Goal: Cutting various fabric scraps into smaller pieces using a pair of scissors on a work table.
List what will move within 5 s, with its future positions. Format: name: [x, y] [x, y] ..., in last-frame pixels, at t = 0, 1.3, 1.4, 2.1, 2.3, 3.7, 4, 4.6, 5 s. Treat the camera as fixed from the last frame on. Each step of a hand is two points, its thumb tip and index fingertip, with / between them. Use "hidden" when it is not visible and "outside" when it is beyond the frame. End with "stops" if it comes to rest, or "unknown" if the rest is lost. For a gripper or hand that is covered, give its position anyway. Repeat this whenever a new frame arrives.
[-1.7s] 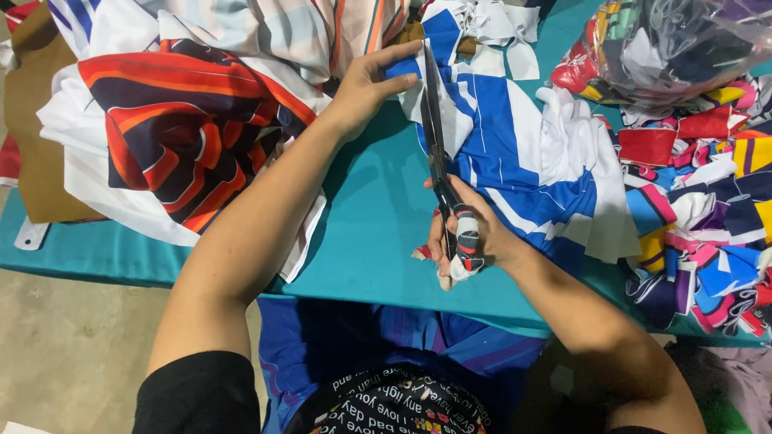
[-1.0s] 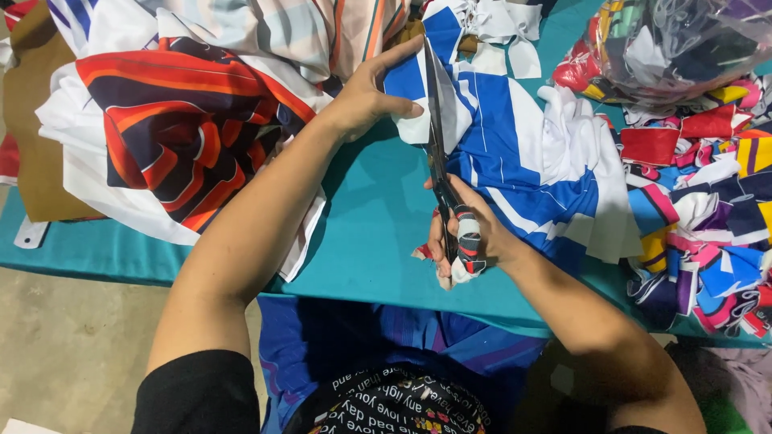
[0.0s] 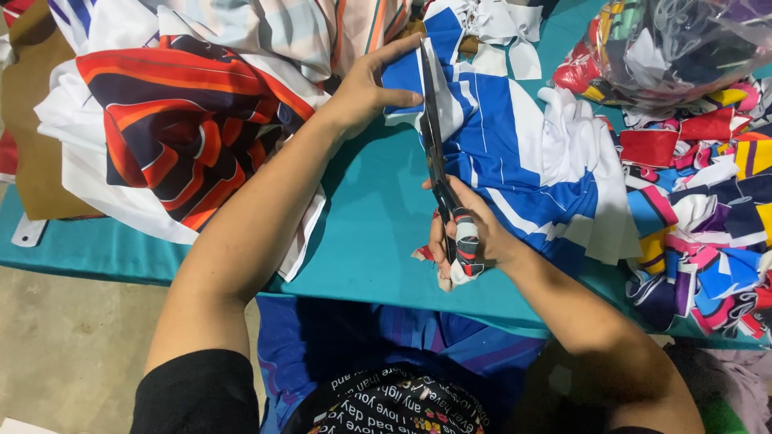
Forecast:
left hand: [418, 100]/[419, 38] [417, 97]/[419, 37] [417, 103]/[419, 36] [419, 114]/[419, 31] [420, 116]/[419, 32] [419, 107]/[419, 27] [419, 108]/[418, 28] stops
right hand: [452, 228]/[421, 193] [449, 231]/[422, 190] [450, 227]/[422, 191] [443, 227]/[423, 192] [439, 224]/[421, 189] [433, 231]/[422, 187] [436, 229]/[422, 190] [433, 230]/[421, 188] [430, 228]/[421, 185]

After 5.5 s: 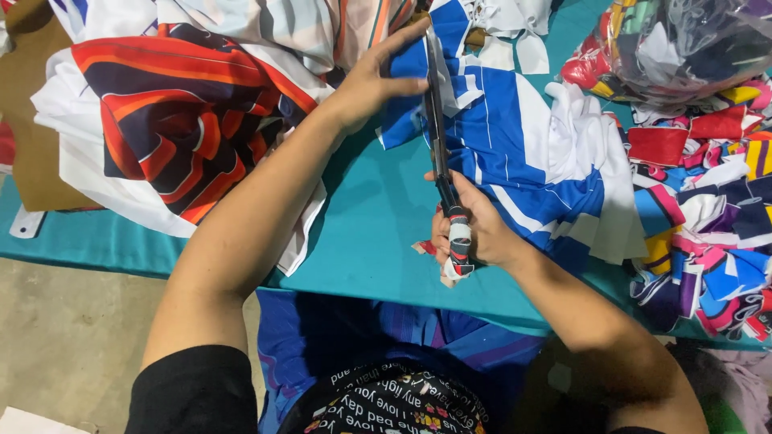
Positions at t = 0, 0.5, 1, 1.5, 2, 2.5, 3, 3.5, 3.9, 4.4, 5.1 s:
left hand: [423, 86]/[424, 21] [421, 92]/[424, 25] [425, 101]/[426, 22] [428, 105]/[425, 23] [429, 106]/[427, 23] [429, 108]/[425, 24] [420, 71]/[425, 24] [425, 96]/[428, 21] [432, 109]/[430, 26] stops
right hand: [431, 228]/[424, 179] [449, 224]/[424, 185] [440, 221]/[425, 184] [451, 220]/[426, 183] [446, 221]/[425, 182] [439, 220]/[425, 182] [430, 228]/[423, 179] [463, 227]/[420, 180] [453, 227]/[427, 190] [445, 225]/[429, 191] [432, 226]/[424, 180]

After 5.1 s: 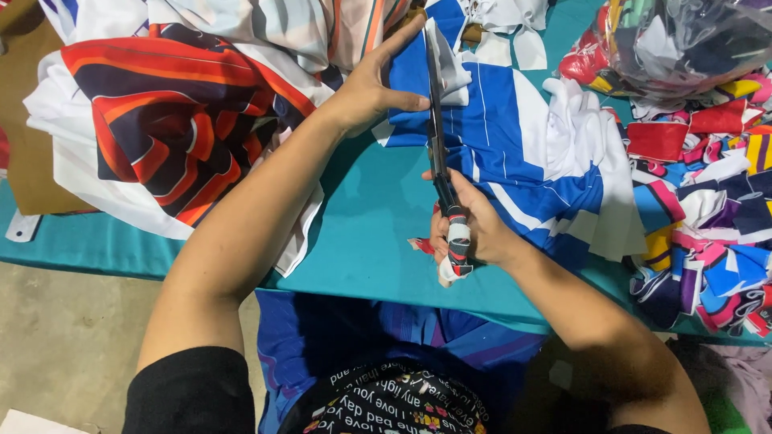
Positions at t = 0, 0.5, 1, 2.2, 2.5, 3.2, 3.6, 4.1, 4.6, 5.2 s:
left hand: [425, 106]/[423, 19] [412, 76]/[414, 17] [392, 40]/[405, 7] [428, 105]/[428, 21] [427, 106]/[427, 23] [427, 105]/[428, 24] [419, 82]/[420, 20] [428, 103]/[425, 24] stops
right hand: [429, 225]/[421, 179] [441, 227]/[420, 187] [460, 231]/[420, 187] [450, 224]/[424, 183] [450, 225]/[425, 184] [432, 216]/[425, 178] [442, 225]/[423, 182] stops

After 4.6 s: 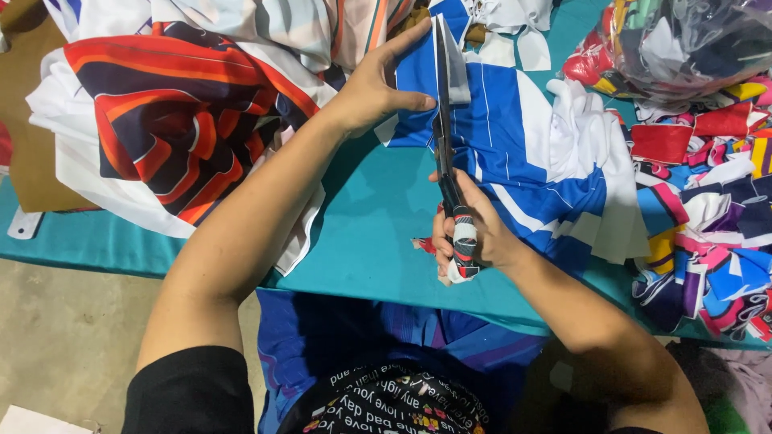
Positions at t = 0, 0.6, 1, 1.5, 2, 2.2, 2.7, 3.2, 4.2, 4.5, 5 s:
left hand: [431, 104]/[430, 22] [430, 107]/[427, 21] [430, 107]/[426, 22] [432, 108]/[426, 25] [432, 109]/[428, 23] [433, 108]/[428, 23] [431, 91]/[431, 25] [415, 79]/[423, 29] [433, 107]/[431, 25] stops
right hand: [445, 226]/[428, 185] [447, 225]/[426, 184] [432, 220]/[425, 183] [450, 223]/[427, 181] [436, 221]/[426, 182] [436, 221]/[427, 178] [430, 232]/[427, 172] [453, 220]/[425, 181] [438, 221]/[428, 183] [440, 220]/[427, 182] [431, 217]/[429, 171]

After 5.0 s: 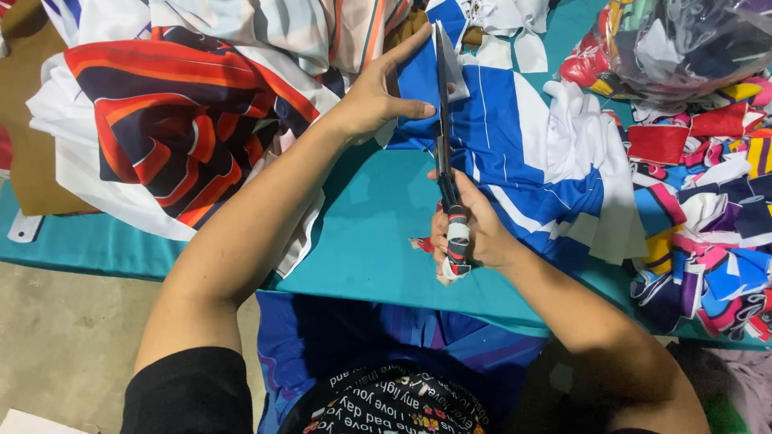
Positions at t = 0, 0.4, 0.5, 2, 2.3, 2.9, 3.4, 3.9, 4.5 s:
large scissors with cloth-wrapped handles: [444, 156] [445, 157] [445, 158] [597, 156] [605, 201] [563, 94] [508, 68] [535, 86] [516, 78]
blue and white striped fabric: [517, 143] [517, 145] [517, 145] [511, 151] [518, 156] [517, 160] [504, 159] [511, 158] [515, 160]
left hand: [432, 111]/[431, 27] [430, 114]/[430, 27] [430, 114]/[429, 27] [398, 57]/[417, 53] [421, 85]/[435, 81] [495, 198]/[498, 196] [489, 181]/[470, 186] [490, 156]/[507, 149] [438, 157]/[450, 143]
right hand: [430, 219]/[428, 174] [436, 219]/[426, 183] [436, 221]/[425, 182] [555, 244]/[614, 170] [598, 263]/[632, 195] [505, 134]/[526, 117] [486, 148]/[499, 105] [505, 146]/[541, 124] [487, 152]/[513, 130]

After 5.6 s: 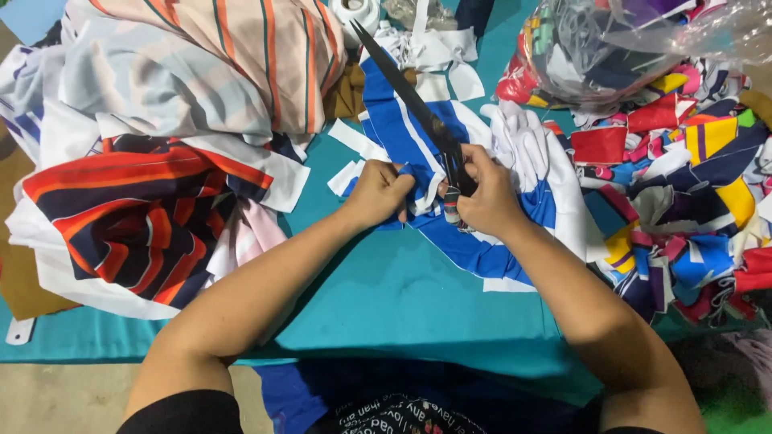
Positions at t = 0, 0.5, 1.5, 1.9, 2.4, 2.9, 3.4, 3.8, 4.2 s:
large scissors with cloth-wrapped handles: [428, 123] [441, 114] [445, 117] [429, 125] [460, 155] [523, 129] [415, 120] [427, 122] [430, 123]
left hand: [410, 180]/[401, 218] [413, 168]/[432, 158] [413, 178]/[433, 155] [411, 174]/[432, 156] [371, 122]/[391, 112] [381, 184]/[402, 151] [383, 166]/[399, 146] [389, 177]/[406, 152] [381, 174]/[402, 165]
right hand: [436, 188]/[446, 157] [437, 182]/[453, 154] [431, 182]/[452, 156] [428, 187]/[443, 157] [477, 237]/[489, 190] [512, 197]/[538, 167] [394, 175]/[415, 153] [404, 181]/[429, 155] [407, 181]/[430, 156]

